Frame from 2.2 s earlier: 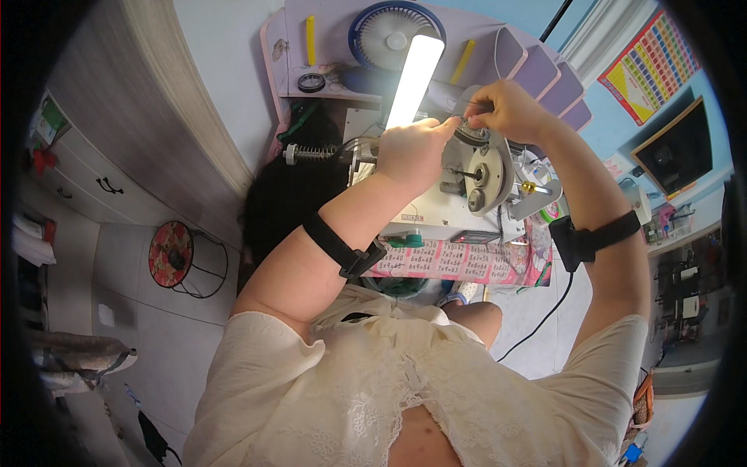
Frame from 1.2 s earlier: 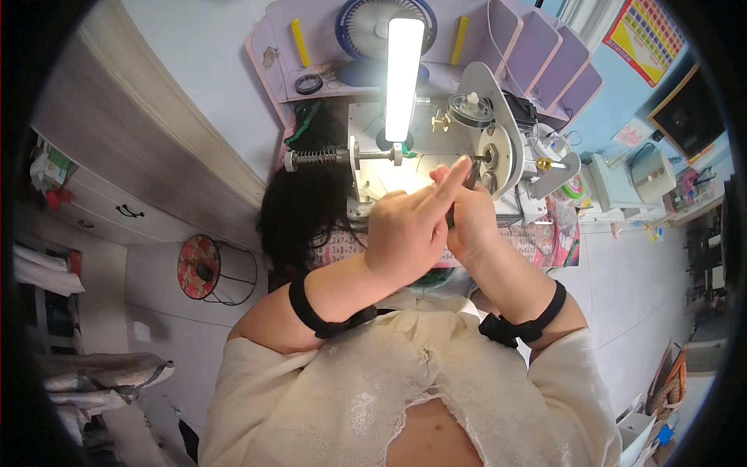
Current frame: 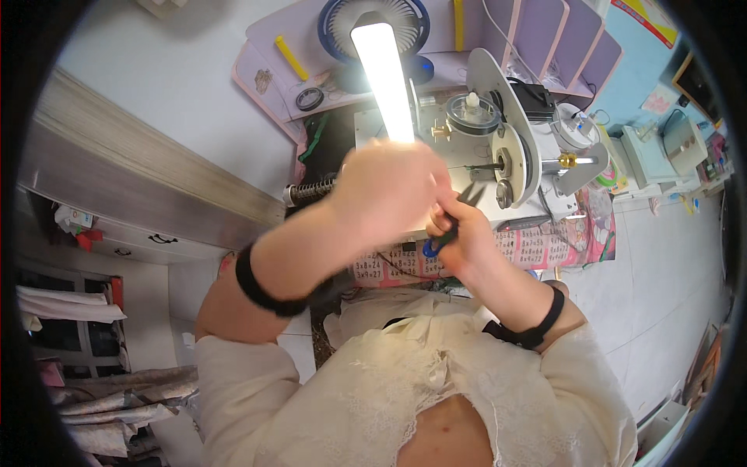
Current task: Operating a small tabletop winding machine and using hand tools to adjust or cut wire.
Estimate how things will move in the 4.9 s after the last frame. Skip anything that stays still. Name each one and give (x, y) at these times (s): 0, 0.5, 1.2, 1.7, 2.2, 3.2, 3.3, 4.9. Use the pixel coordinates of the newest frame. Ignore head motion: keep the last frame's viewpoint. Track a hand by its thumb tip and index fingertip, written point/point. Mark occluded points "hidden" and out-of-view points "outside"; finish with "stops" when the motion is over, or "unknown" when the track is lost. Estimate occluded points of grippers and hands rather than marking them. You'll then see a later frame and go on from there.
blue-handled snips: (453, 222) (463, 222) (475, 212) (461, 196) (460, 241) (650, 278) (679, 318) (577, 361)
thin bundle of long black hair: hidden hidden hidden hidden (434, 209) (353, 287) (325, 262) (495, 350)
left hand: (437, 187)/(433, 182) (442, 208)/(434, 212) (442, 187)/(447, 186) (464, 167)/(462, 163) (429, 243)/(438, 171) (267, 235)/(251, 205) (241, 231)/(228, 216) (496, 357)/(446, 244)
right hand: (444, 189)/(440, 197) (459, 182)/(448, 194) (462, 187)/(454, 191) (469, 165)/(460, 170) (461, 197)/(452, 207) (646, 279)/(646, 277) (676, 296)/(677, 296) (525, 350)/(535, 339)

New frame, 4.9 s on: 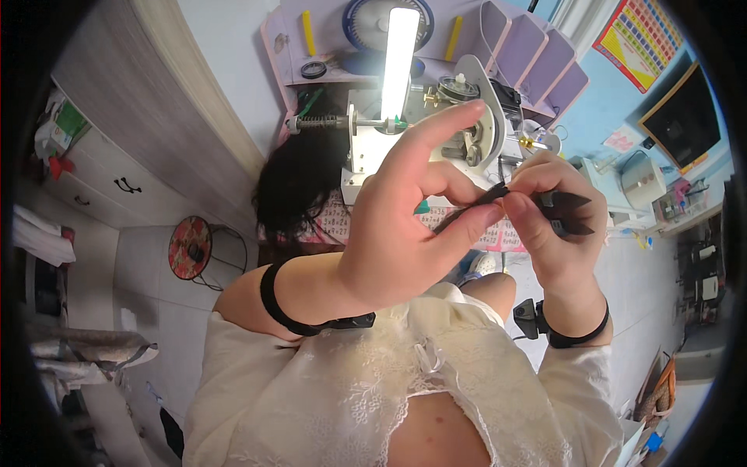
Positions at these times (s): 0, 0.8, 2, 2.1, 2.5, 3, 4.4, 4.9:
blue-handled snips: (551, 211) (507, 170) (441, 159) (441, 159) (448, 158) (406, 184) (364, 203) (365, 206)
thin bundle of long black hair: (486, 198) (462, 159) (427, 135) (425, 135) (427, 134) hidden hidden hidden
left hand: (486, 212)/(457, 97) (453, 171)/(458, 138) (419, 137)/(418, 130) stops
right hand: (508, 206)/(514, 195) (471, 164)/(480, 161) (434, 138)/(430, 142) (434, 138)/(430, 142) (433, 139)/(432, 142) (391, 169)/(394, 154) (347, 197)/(350, 171) (349, 203)/(349, 176)

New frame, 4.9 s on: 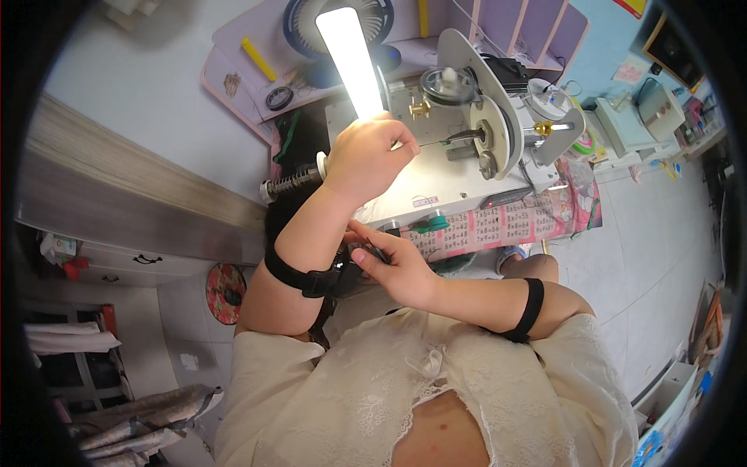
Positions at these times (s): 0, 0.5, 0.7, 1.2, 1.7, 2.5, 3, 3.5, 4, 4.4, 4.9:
blue-handled snips: (373, 251) (492, 214) (509, 176) (503, 158) (700, 223) (538, 192) (540, 197) (531, 205) (470, 202) (449, 171) (447, 177)
thin bundle of long black hair: hidden (392, 147) (416, 160) (414, 162) (455, 181) (471, 196) (472, 191) (471, 190) (380, 186) (417, 151) (418, 151)
left hand: (413, 149)/(407, 146) (397, 154)/(398, 83) (421, 174)/(396, 81) (409, 171)/(381, 83) (447, 191)/(418, 92) (450, 205)/(434, 113) (459, 207)/(423, 106) (447, 200)/(450, 183) (296, 149)/(312, 133) (410, 159)/(407, 143) (418, 156)/(416, 148)
right hand: (355, 255)/(348, 219) (452, 226)/(453, 206) (454, 178)/(453, 155) (457, 157)/(456, 155) (679, 205)/(680, 167) (490, 191)/(485, 180) (491, 189)/(488, 175) (476, 194)/(486, 188) (452, 174)/(447, 175) (428, 151)/(427, 156) (434, 146)/(435, 157)

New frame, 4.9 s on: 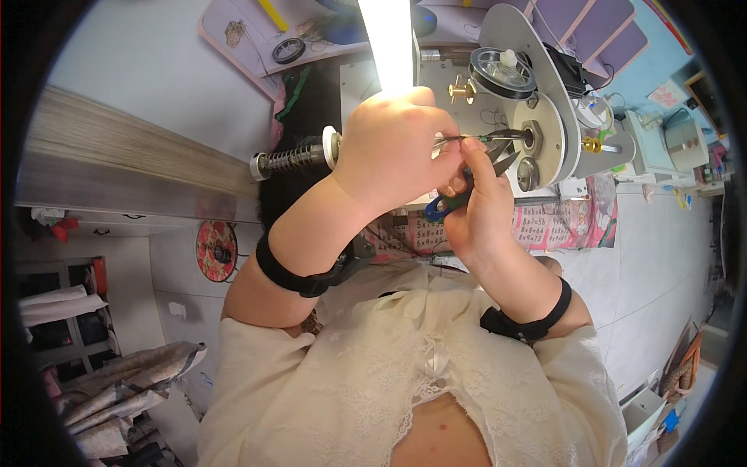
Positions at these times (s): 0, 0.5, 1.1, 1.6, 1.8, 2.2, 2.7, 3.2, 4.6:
blue-handled snips: (479, 176) (484, 166) (476, 180) (406, 232) (398, 237) (396, 239) (392, 243) (391, 244) (506, 170)
thin bundle of long black hair: (449, 139) (387, 216) (387, 212) (376, 196) (376, 196) (374, 197) (364, 200) (367, 197) (406, 182)
left hand: (449, 146)/(448, 135) (451, 137)/(441, 132) (448, 135)/(440, 134) (446, 135)/(441, 133) (444, 132)/(437, 130) (447, 133)/(441, 132) (449, 134)/(442, 132) (444, 131)/(435, 127) (375, 160)/(412, 118)
right hand: (469, 137)/(468, 150) (472, 136)/(468, 147) (462, 147)/(455, 142) (379, 231)/(378, 194) (372, 238)/(371, 198) (372, 240)/(368, 202) (372, 244)/(363, 208) (371, 246)/(363, 211) (483, 154)/(475, 164)

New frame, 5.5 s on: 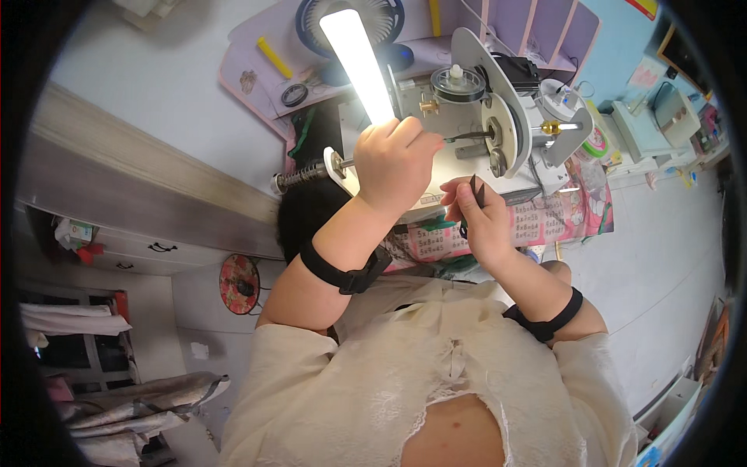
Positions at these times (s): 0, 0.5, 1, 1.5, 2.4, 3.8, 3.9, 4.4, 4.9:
blue-handled snips: (474, 201) (446, 194) (442, 179) (481, 190) (498, 219) (555, 229) (555, 226) stops
thin bundle of long black hair: hidden hidden (417, 151) (412, 146) hidden (502, 243) (502, 243) (502, 236) (496, 234)
left hand: (439, 147)/(436, 145) (420, 155)/(423, 158) (430, 157)/(422, 156) (415, 180)/(401, 113) (431, 238)/(452, 214) (494, 253)/(464, 143) (495, 254)/(465, 144) (490, 251)/(462, 143) (478, 245)/(431, 132)
right hand: (460, 184)/(443, 187) (449, 168)/(423, 179) (445, 153)/(422, 175) (465, 199)/(450, 169) (466, 227)/(461, 200) (516, 234)/(508, 215) (514, 234)/(507, 219) (512, 225)/(512, 226) (519, 227)/(510, 204)

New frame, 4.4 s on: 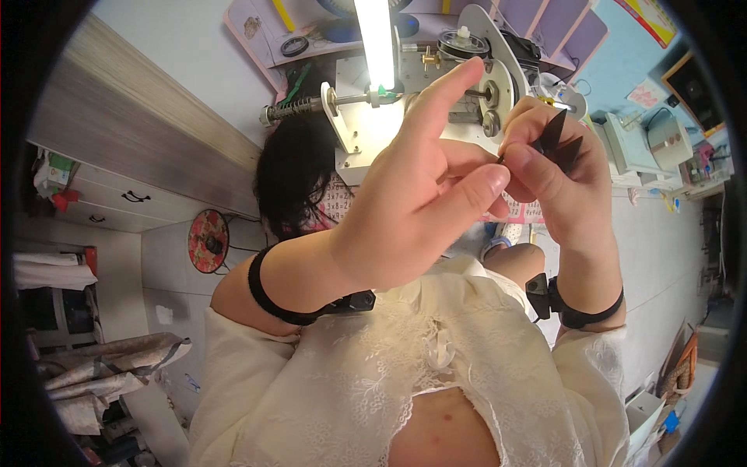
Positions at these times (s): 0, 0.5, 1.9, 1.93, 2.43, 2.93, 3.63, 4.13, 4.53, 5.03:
blue-handled snips: (547, 153) (548, 157) (459, 168) (457, 168) (437, 133) (441, 130) (446, 130) (441, 129) stops
thin bundle of long black hair: (501, 161) (496, 156) (416, 135) (417, 134) (421, 102) (423, 102) (432, 100) (416, 106) (432, 102) (418, 106)
left hand: (490, 169)/(468, 74) (478, 164)/(440, 59) (354, 79)/(352, 73) (377, 79)/(370, 70) (410, 104)/(413, 91) (423, 105)/(419, 98) (422, 101)/(418, 98) stops
right hand: (512, 150)/(510, 156) (518, 156)/(509, 137) (446, 150)/(443, 153) (444, 149)/(442, 152) (439, 99)/(436, 106) (439, 103)/(437, 112) (440, 105)/(438, 112) (440, 103)/(434, 102) stops

